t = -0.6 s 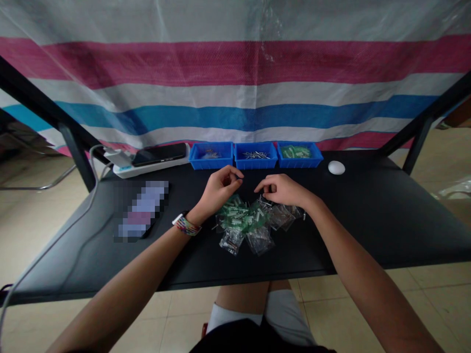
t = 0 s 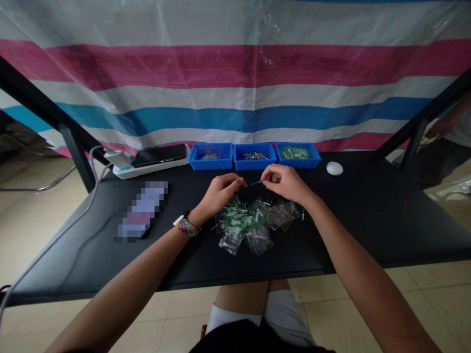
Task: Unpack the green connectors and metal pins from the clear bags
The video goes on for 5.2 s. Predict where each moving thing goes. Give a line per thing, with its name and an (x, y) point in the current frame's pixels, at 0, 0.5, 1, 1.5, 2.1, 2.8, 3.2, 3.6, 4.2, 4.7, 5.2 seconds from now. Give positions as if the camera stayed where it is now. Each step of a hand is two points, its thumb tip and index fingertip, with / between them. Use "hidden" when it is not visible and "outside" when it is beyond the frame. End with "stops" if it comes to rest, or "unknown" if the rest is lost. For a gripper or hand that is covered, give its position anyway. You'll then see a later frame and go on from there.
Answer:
silver metal pin: (255, 183) (251, 178) (249, 177) (248, 176) (249, 178) hidden hidden hidden hidden hidden hidden
silver metal pin: hidden hidden hidden hidden hidden hidden (265, 202) (267, 206) (267, 195) (249, 180) (250, 179)
left hand: (245, 179)/(247, 187) (248, 181)/(241, 186) (245, 178)/(241, 183) (244, 176)/(241, 185) (247, 180)/(240, 180) (248, 183)/(244, 183) stops
right hand: (264, 183)/(264, 182) (256, 177)/(257, 175) (252, 175)/(257, 178) (252, 176)/(256, 176) (254, 180)/(258, 179) (263, 195)/(257, 194) (269, 204)/(264, 200) (268, 210)/(272, 202) (274, 198)/(273, 197) (254, 181)/(260, 181) (253, 179)/(258, 177)

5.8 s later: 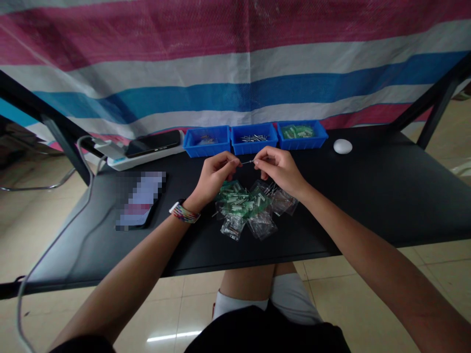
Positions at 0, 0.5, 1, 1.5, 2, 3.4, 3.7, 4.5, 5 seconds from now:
silver metal pin: hidden hidden hidden (273, 187) (271, 187) (248, 160) (241, 159) (244, 166) (247, 161)
left hand: (241, 161)/(240, 169) (242, 165)/(237, 169) (240, 165)/(237, 169) (238, 163)/(239, 168) (239, 164)/(239, 169) (251, 170)/(250, 162) (248, 166)/(244, 166) (241, 158)/(241, 171) (247, 164)/(240, 169)
right hand: (251, 161)/(256, 164) (254, 155)/(257, 161) (253, 160)/(256, 166) (276, 135)/(276, 138) (274, 188)/(270, 185) (252, 165)/(258, 164) (246, 170)/(254, 167) (251, 165)/(255, 167) (254, 163)/(254, 157)

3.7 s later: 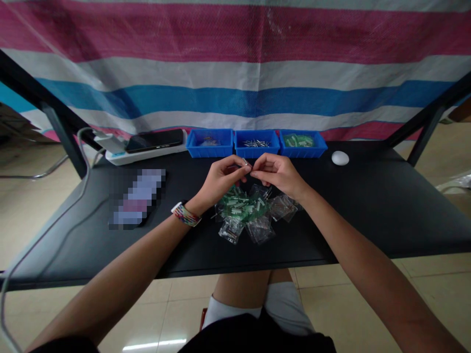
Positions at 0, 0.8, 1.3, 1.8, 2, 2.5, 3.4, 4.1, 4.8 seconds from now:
silver metal pin: hidden hidden hidden hidden hidden hidden hidden (268, 194) (249, 166)
left hand: (252, 170)/(247, 170) (245, 162)/(243, 175) (250, 169)/(242, 173) (248, 171)/(242, 169) (247, 170)/(243, 167) (246, 168)/(240, 170) (245, 170)/(242, 165) (243, 170)/(243, 168) (253, 173)/(248, 172)
right hand: (249, 174)/(257, 172) (254, 169)/(258, 172) (257, 168)/(257, 162) (252, 166)/(256, 176) (254, 167)/(255, 173) (253, 167)/(255, 160) (276, 140)/(275, 141) (275, 193)/(272, 194) (248, 172)/(253, 171)

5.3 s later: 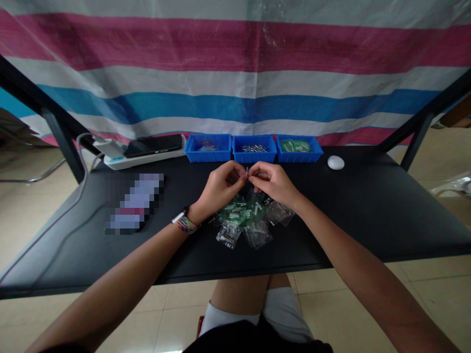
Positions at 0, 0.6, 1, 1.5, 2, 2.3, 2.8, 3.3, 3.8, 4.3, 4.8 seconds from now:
silver metal pin: (247, 173) (250, 172) (249, 173) (246, 171) (249, 169) (246, 170) (247, 170) (247, 170) (270, 138) hidden hidden
left hand: (248, 177)/(244, 177) (244, 176)/(243, 176) (247, 175)/(243, 174) (242, 165)/(240, 176) (245, 170)/(241, 172) (243, 167)/(241, 170) (246, 172)/(241, 176) (245, 173)/(239, 173) (243, 172)/(237, 162) (243, 173)/(238, 168) (243, 174)/(238, 169)
right hand: (247, 180)/(249, 178) (253, 164)/(254, 176) (251, 169)/(253, 176) (251, 172)/(256, 171) (255, 161)/(255, 171) (249, 169)/(252, 175) (250, 172)/(252, 165) (253, 169)/(254, 172) (275, 143)/(276, 145) (264, 190)/(262, 189) (269, 203)/(265, 204)

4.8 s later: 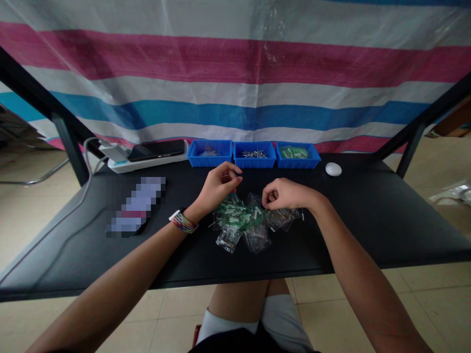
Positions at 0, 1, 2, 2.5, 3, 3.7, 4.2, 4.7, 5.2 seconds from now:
left hand: (244, 179)/(239, 175) (250, 186)/(243, 186) (242, 176)/(240, 184) (243, 176)/(242, 182) (246, 179)/(241, 181) (243, 179)/(239, 182) (242, 173)/(237, 182) (247, 178)/(241, 181) (246, 176)/(241, 179)
right hand: (269, 208)/(265, 209) (254, 178)/(258, 178) (251, 179)/(255, 175) (251, 175)/(254, 180) (252, 177)/(256, 176) (251, 177)/(256, 176) (249, 177)/(255, 177) (255, 173)/(259, 174) (253, 173)/(258, 174)

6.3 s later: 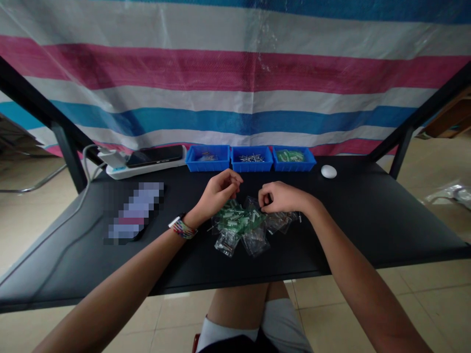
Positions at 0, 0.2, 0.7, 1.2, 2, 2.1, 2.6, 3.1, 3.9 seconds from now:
silver metal pin: hidden (258, 204) (246, 184) stops
left hand: (240, 186)/(241, 183) (241, 185)/(241, 183) (242, 182)/(239, 194) (245, 184)/(237, 185) (244, 182)/(241, 190) (246, 184)/(241, 188) (247, 186)/(240, 183) (240, 178)/(238, 191) (244, 183)/(236, 184)
right hand: (265, 211)/(263, 210) (261, 203)/(261, 202) (251, 184)/(254, 182) (255, 171)/(255, 182) (247, 183)/(252, 181) (248, 182)/(252, 178) (248, 178)/(252, 186) (246, 183)/(252, 182) (250, 179)/(252, 179)

